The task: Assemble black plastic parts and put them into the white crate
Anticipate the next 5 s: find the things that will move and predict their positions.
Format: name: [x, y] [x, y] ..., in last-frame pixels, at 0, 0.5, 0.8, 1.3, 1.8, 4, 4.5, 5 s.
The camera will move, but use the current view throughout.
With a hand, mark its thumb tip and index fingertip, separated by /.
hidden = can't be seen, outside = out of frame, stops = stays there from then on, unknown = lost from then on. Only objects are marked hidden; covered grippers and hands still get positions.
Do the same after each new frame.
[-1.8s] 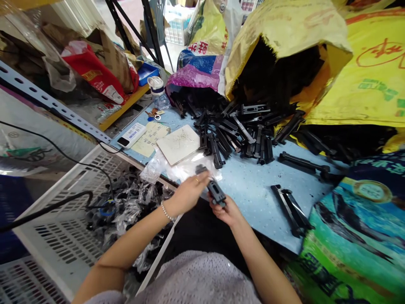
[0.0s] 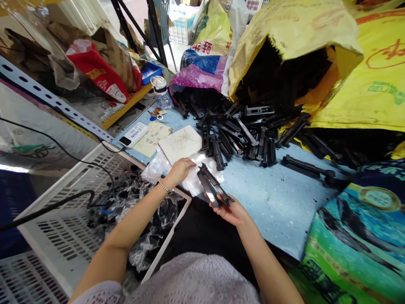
black plastic part: [213, 187] [206, 186] [216, 196] [143, 215] hidden hidden hidden hidden
black plastic part: hidden hidden hidden hidden [235, 161] [269, 207] stops
black plastic part: hidden hidden hidden hidden hidden [241, 178] [238, 195] hidden
black plastic part: [306, 169] [306, 169] [306, 169] [306, 169] [306, 169] [306, 169] [311, 168] [251, 187]
small clear plastic bag: [196, 165] [202, 177] [202, 177] [137, 204] hidden hidden hidden hidden
left hand: [191, 166]/[196, 167] [201, 204]/[219, 194] [191, 207]/[203, 195] [149, 224]/[151, 225] [157, 223]/[152, 231] [247, 182]/[239, 169] [240, 191]/[237, 185] [263, 203]/[255, 171]
right hand: [215, 195]/[211, 196] [210, 195]/[207, 193] [215, 199]/[206, 200] [217, 191]/[213, 180] [242, 173]/[237, 170] [258, 171]/[251, 184] [298, 166]/[290, 160] [277, 185]/[269, 184]

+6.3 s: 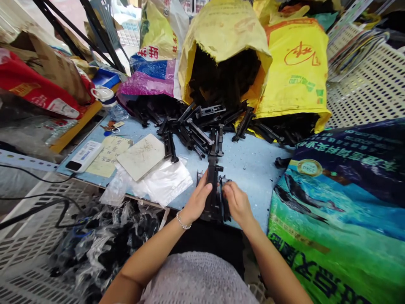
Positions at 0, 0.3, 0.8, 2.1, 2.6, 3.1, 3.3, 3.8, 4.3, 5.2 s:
black plastic part: [221, 202] [221, 202] [221, 202] [221, 202] [221, 202] [221, 202] [221, 202] [221, 202] [243, 199] [252, 201]
black plastic part: [213, 182] [207, 178] [185, 188] hidden hidden hidden hidden hidden hidden hidden
black plastic part: hidden [218, 141] [218, 141] [207, 187] [213, 186] [219, 177] [218, 181] [195, 192] [194, 193] [211, 184]
left hand: [211, 184]/[212, 170] [208, 188]/[205, 168] [185, 184]/[183, 172] [213, 191]/[209, 173] unknown
right hand: [224, 188]/[221, 189] [217, 174]/[217, 186] [217, 156]/[219, 156] [219, 186]/[217, 180] [222, 196]/[217, 197] [241, 172]/[235, 173] [234, 171]/[228, 176] [202, 208]/[204, 215] [239, 199]/[240, 188] [212, 197]/[209, 190]

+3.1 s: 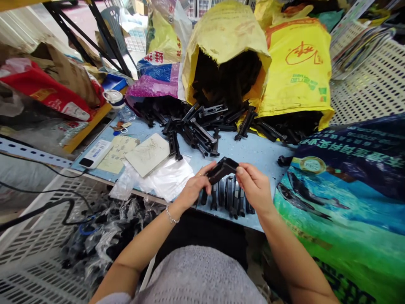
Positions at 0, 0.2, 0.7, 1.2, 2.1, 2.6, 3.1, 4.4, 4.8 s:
black plastic part: [234, 195] [234, 195] [234, 195] [244, 195] [253, 197] stops
black plastic part: [220, 171] [219, 175] [198, 186] [198, 189] [213, 179] [194, 175] [170, 187] hidden hidden
black plastic part: hidden hidden hidden hidden hidden hidden [208, 190] [197, 188] [179, 171]
small clear plastic bag: hidden hidden hidden hidden hidden [173, 177] [168, 170] hidden hidden
small clear plastic bag: hidden hidden hidden hidden hidden hidden hidden [178, 176] [170, 171]
left hand: [209, 180]/[213, 195] [219, 189]/[210, 178] [199, 176]/[194, 168] [197, 179]/[193, 176] [201, 194]/[205, 188] [173, 178]/[170, 179] [157, 176]/[166, 166] [176, 180]/[176, 182] [163, 175]/[170, 173]
right hand: [241, 166]/[236, 168] [235, 166]/[229, 171] [205, 202]/[207, 210] [241, 195]/[242, 185] [215, 192]/[211, 186] [201, 181]/[190, 182] [183, 190]/[170, 197] [204, 197]/[202, 189] [182, 180]/[181, 178]

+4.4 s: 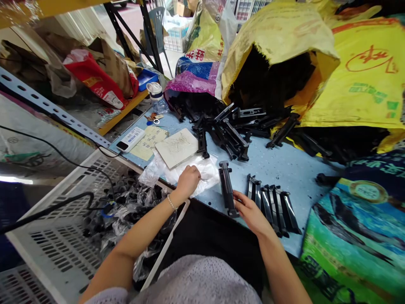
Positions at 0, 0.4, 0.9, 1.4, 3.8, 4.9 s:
black plastic part: [290, 212] [290, 212] [290, 212] [290, 212] [278, 216] [287, 209]
black plastic part: [227, 188] [212, 167] [205, 177] hidden hidden hidden
small clear plastic bag: [204, 173] [197, 166] [205, 174] [159, 215] hidden hidden
black plastic part: hidden hidden [275, 203] [275, 203] [266, 210] [211, 183]
left hand: [201, 176]/[201, 179] [190, 169]/[197, 168] [200, 211]/[219, 199] [158, 226]/[159, 229] [174, 227]/[169, 229] [187, 176]/[199, 161]
right hand: [232, 199]/[229, 191] [211, 177]/[209, 175] [204, 193]/[204, 194] [255, 207]/[259, 197] [273, 198]/[255, 191] [213, 193]/[208, 199]

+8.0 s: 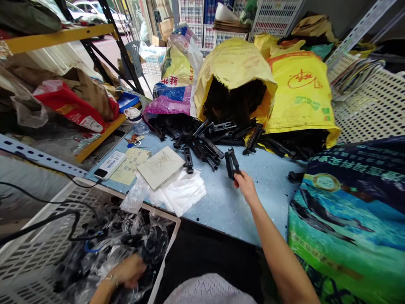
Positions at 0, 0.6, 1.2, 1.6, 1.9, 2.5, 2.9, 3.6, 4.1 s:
black plastic part: [232, 165] [223, 208] [225, 198] [230, 205] [226, 199] [277, 201] stops
black plastic part: hidden hidden hidden hidden [214, 156] [214, 193] [216, 193] [221, 207] hidden
black plastic part: hidden hidden hidden hidden hidden [212, 156] [212, 156] [212, 159] [221, 196]
left hand: [155, 269]/[148, 278] [231, 211]/[229, 190] [235, 196]/[238, 186] [235, 208]/[235, 191] [234, 204]/[220, 182] [215, 177]/[221, 184] [221, 183]/[222, 182] [221, 184]/[219, 187] unknown
right hand: [234, 173]/[231, 175] [236, 194]/[235, 196] [228, 218]/[230, 233] [247, 196]/[244, 210] [228, 168]/[227, 170] [227, 177]/[226, 177] [228, 173]/[227, 187] [217, 165]/[218, 166] [220, 177]/[224, 179]

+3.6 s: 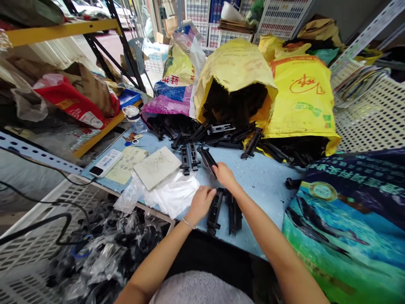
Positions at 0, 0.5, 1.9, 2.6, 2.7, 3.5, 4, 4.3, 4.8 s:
black plastic part: [209, 161] [214, 201] hidden hidden hidden hidden hidden hidden hidden
black plastic part: [193, 156] [193, 156] [205, 186] hidden hidden hidden hidden hidden hidden
black plastic part: [185, 160] [185, 160] [185, 160] [184, 161] [187, 162] [204, 199] [203, 201] [213, 196] [188, 182]
right hand: [213, 167]/[215, 168] [215, 181]/[220, 183] [215, 185]/[213, 197] [183, 156]/[191, 157] [186, 158]/[188, 161] [217, 189]/[216, 202] [206, 223]/[203, 208] [214, 210]/[209, 208] [191, 191]/[189, 192]

